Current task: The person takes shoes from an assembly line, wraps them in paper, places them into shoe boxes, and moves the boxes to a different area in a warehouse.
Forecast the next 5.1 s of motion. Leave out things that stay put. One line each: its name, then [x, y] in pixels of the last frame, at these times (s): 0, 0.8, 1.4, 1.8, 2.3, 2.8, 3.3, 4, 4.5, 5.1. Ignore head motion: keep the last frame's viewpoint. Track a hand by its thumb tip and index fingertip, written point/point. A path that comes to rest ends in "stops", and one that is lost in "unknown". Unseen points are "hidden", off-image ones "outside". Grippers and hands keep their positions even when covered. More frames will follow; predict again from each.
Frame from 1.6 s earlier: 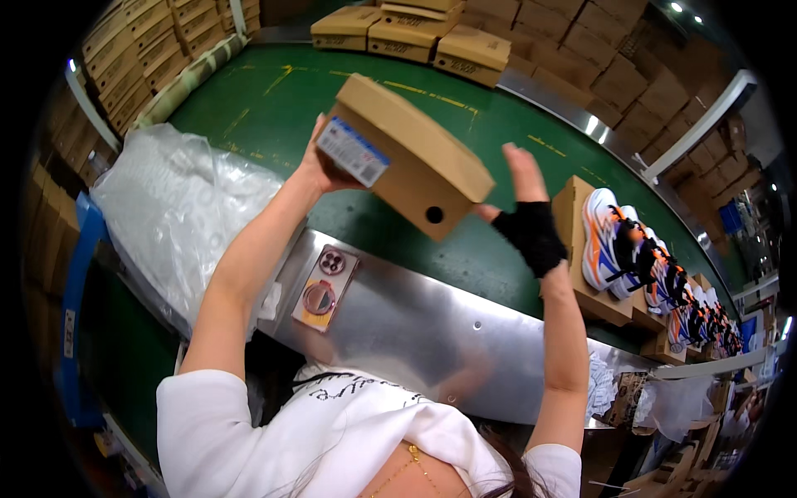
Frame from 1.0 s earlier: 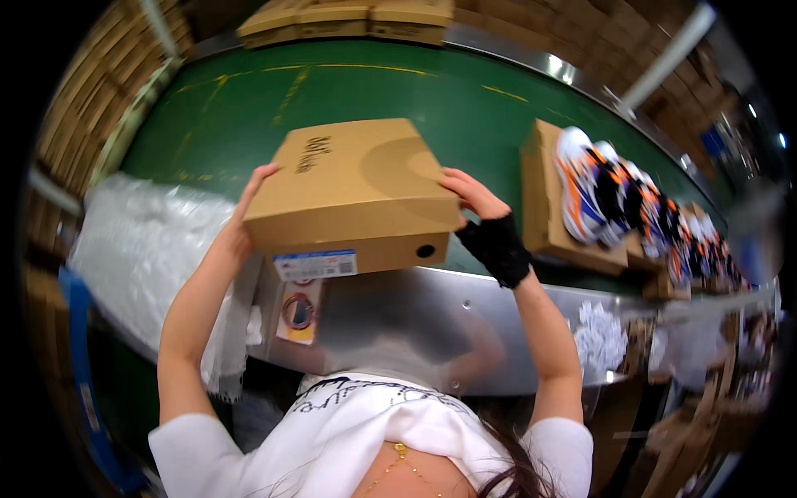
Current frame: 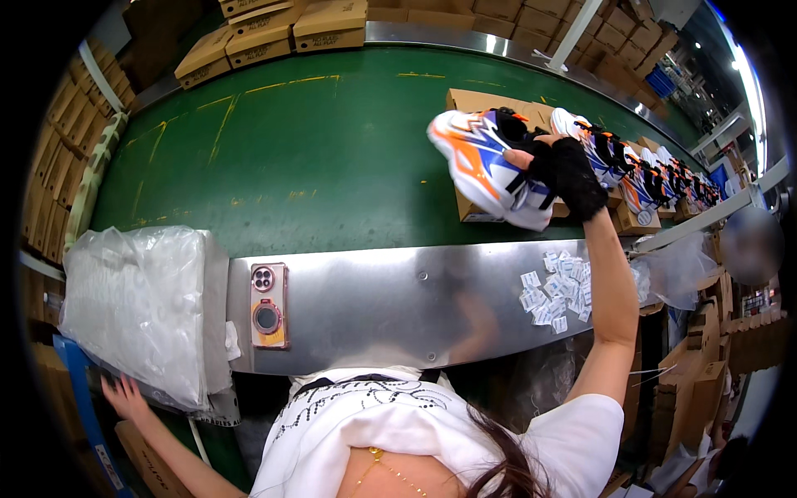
brown cardboard shoe box: [492, 137] [508, 155] [390, 178] stops
white, orange and blue sneaker: [489, 171] [368, 336] [368, 336] [368, 336] [368, 336] [368, 336] [368, 336] [368, 336] [338, 318] [329, 221]
white, orange and blue sneaker: [529, 139] [380, 281] stops
white patterned wrapping paper sheet: hidden hidden hidden hidden hidden [178, 205] [299, 185] [423, 182] [397, 173] [381, 146]
small white desiccant packet: hidden hidden [538, 283] [535, 285] [441, 184] [405, 179] hidden hidden hidden hidden
left hand: [105, 383]/[104, 378] [409, 250]/[395, 249] [330, 230]/[321, 228] [136, 283]/[133, 274] [145, 307]/[140, 305] [124, 173]/[126, 161] [453, 115]/[435, 90] [287, 198]/[283, 205] [262, 160]/[258, 164] [317, 116]/[325, 124]
right hand: [511, 160]/[526, 159] [491, 214]/[496, 176] [539, 280]/[547, 268] [540, 283]/[543, 277] [455, 183]/[460, 156] [414, 166]/[410, 152] [507, 154]/[505, 159] [454, 315]/[461, 299] [385, 322]/[391, 319] [328, 193]/[329, 183]

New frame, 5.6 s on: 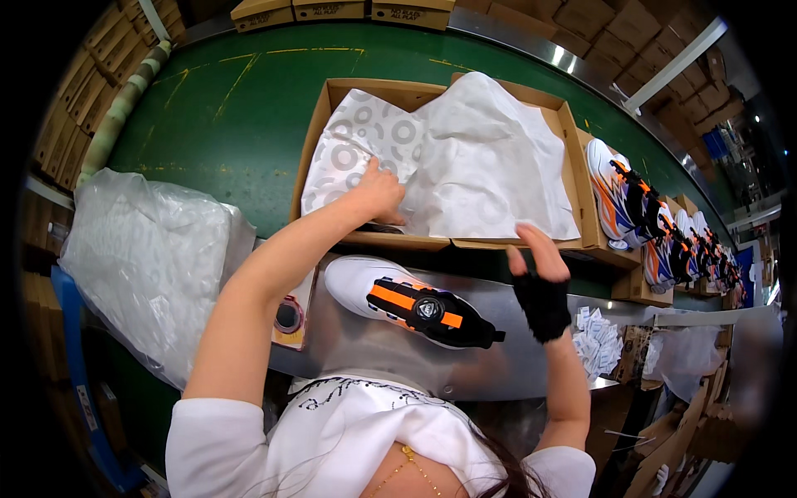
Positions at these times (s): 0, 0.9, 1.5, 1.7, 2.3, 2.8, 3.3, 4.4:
brown cardboard shoe box: [442, 168] [442, 168] [459, 155] [391, 151] [384, 155] [335, 149] [94, 256] [121, 413]
white, orange and blue sneaker: [411, 303] [386, 160] [413, 136] hidden hidden hidden hidden hidden
white patterned wrapping paper sheet: [436, 162] [485, 164] [409, 164] [362, 197] hidden hidden hidden hidden
left hand: [400, 218]/[395, 195] [340, 207]/[331, 175] [402, 150]/[409, 166] [285, 125]/[297, 128] [321, 152]/[336, 161] [217, 141]/[261, 146] [67, 343]/[77, 311] [408, 292]/[411, 269]
right hand: [514, 251]/[522, 234] [490, 279]/[477, 272] [489, 221]/[502, 205] [468, 221]/[475, 184] [469, 218]/[449, 185] [514, 179]/[539, 126] [485, 245]/[486, 212] [467, 302]/[480, 282]

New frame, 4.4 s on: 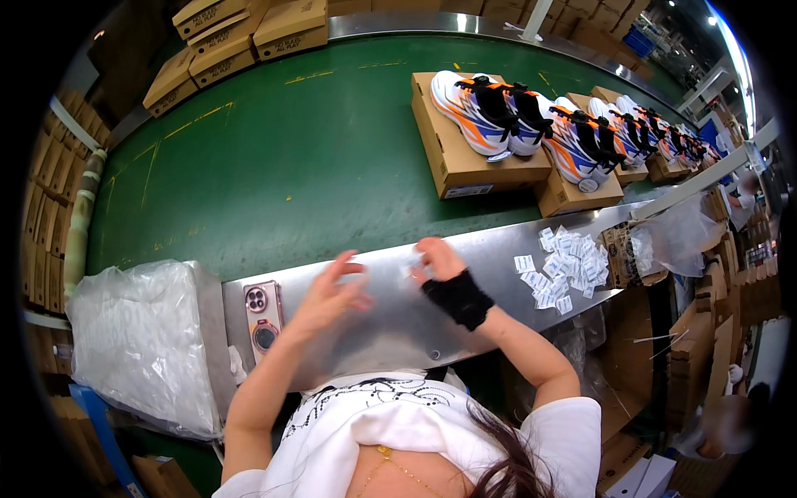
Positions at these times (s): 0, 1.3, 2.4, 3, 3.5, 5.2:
brown cardboard shoe box: [473, 149] [473, 149] [411, 135] [350, 176] [356, 169] [286, 186]
white, orange and blue sneaker: [473, 115] [342, 299] [370, 348] [370, 348] [370, 348] [361, 351]
white, orange and blue sneaker: [521, 116] [432, 249] [378, 293] stops
left hand: [352, 278]/[352, 259] [328, 200]/[327, 205] [383, 204]/[365, 183] [136, 315]/[129, 307] [165, 335]/[157, 328] [273, 207]/[272, 218]
right hand: [418, 270]/[421, 246] [392, 291]/[387, 225] [501, 181]/[513, 148] [414, 226]/[404, 202] [377, 226]/[341, 224] [418, 368]/[411, 353]

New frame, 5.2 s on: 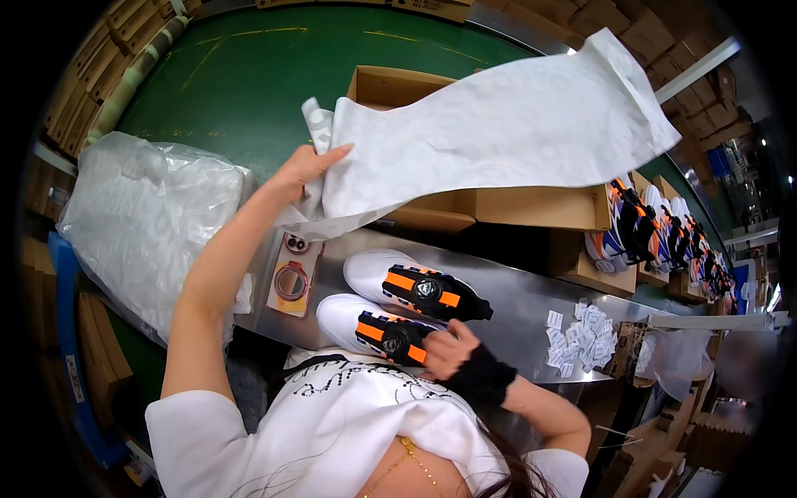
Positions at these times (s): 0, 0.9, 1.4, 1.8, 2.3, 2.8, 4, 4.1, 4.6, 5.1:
brown cardboard shoe box: [479, 193] [479, 193] [479, 193] [479, 193] [479, 193] [479, 193] [392, 133] [391, 128] [186, 131] [56, 266]
white, orange and blue sneaker: [417, 285] [417, 285] [417, 285] [417, 285] [373, 203] [380, 126] hidden hidden hidden hidden
white patterned wrapping paper sheet: [486, 137] [423, 121] [413, 142] [424, 133] [424, 133] [424, 133] hidden hidden hidden hidden
left hand: [354, 152]/[343, 160] [334, 24]/[358, 54] [386, 168]/[388, 132] [374, 211]/[371, 179] [334, 242]/[326, 170] [370, 105]/[376, 119] [318, 99]/[350, 115] [305, 100]/[339, 114] [126, 128]/[166, 113] [45, 262]/[68, 220]
right hand: [426, 368]/[427, 352] [341, 183]/[336, 160] [447, 248]/[458, 214] [496, 279]/[501, 271] [455, 270]/[449, 246] [461, 258]/[460, 231] [491, 144]/[471, 104] [500, 146]/[496, 101] [533, 209]/[547, 183] [588, 220]/[605, 196]

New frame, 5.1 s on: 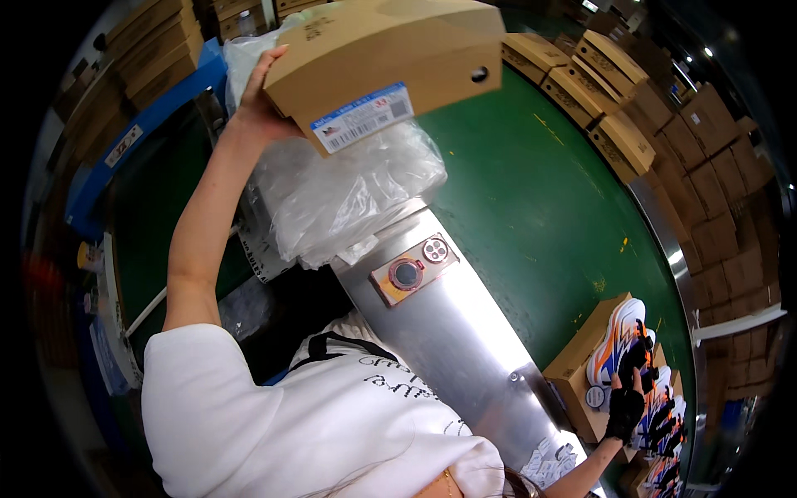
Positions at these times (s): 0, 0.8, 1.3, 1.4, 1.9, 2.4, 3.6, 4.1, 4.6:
brown cardboard shoe box: [380, 68] [273, 193] [273, 193] [273, 193] hidden hidden hidden hidden hidden
brown cardboard shoe box: [585, 367] [585, 367] [585, 367] [585, 367] [601, 352] [586, 294] [583, 326] [583, 326] [575, 296]
white, orange and blue sneaker: [615, 349] [570, 340] [491, 334] [484, 334] [438, 343] stops
white, orange and blue sneaker: [644, 355] [616, 351] [561, 347] [553, 342] [498, 353] [493, 342] [493, 342] [482, 363] [488, 352]
small white desiccant packet: hidden hidden hidden hidden hidden hidden [528, 439] [575, 326] hidden
left hand: [282, 44]/[321, 52] [178, 147]/[184, 153] [548, 292]/[545, 289] [539, 291]/[534, 293] [508, 336]/[501, 323] [503, 290]/[510, 276] [559, 335]/[553, 326] [485, 332]/[478, 322] [334, 134]/[332, 120]
right hand: [616, 378]/[636, 370] [586, 374]/[603, 374] [528, 361]/[548, 355] [516, 368]/[539, 357] [545, 380]/[578, 361] [612, 377]/[614, 375] [523, 444]/[531, 439] [550, 346]/[572, 329] [580, 292]/[580, 275]

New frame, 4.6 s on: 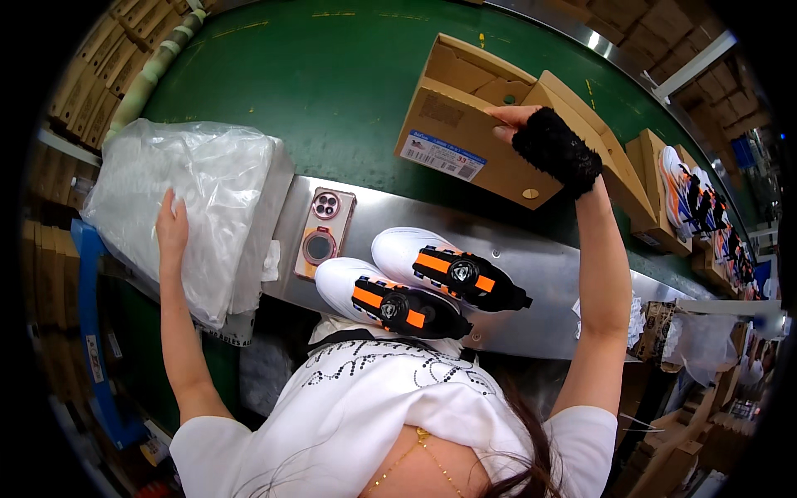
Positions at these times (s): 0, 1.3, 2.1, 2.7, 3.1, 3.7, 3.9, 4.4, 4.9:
brown cardboard shoe box: [511, 134] [459, 113] stops
white, orange and blue sneaker: [392, 303] [392, 303] [397, 299] [379, 287] [458, 114] hidden hidden hidden hidden
white, orange and blue sneaker: [451, 269] [451, 269] [451, 269] [451, 269] [451, 269] [451, 269] [451, 269] [444, 198] [417, 86]
white patterned wrapping paper sheet: hidden [391, 100] [530, 131] [502, 131] [513, 103] [474, 124] [467, 117] stops
left hand: [184, 198]/[175, 188] [538, 109]/[531, 64] [391, 125]/[394, 131] [341, 109]/[340, 107] [374, 53]/[372, 56] [416, 169]/[413, 142] [429, 162]/[426, 124] [413, 232]/[421, 183] [402, 64]/[408, 86]
right hand: [501, 134]/[488, 117] [563, 132]/[566, 132] [466, 338]/[459, 316] [459, 327]/[460, 309] [462, 150]/[469, 158] [521, 206]/[531, 191] [558, 251]/[563, 246] [505, 226]/[491, 221] [495, 238]/[486, 231]

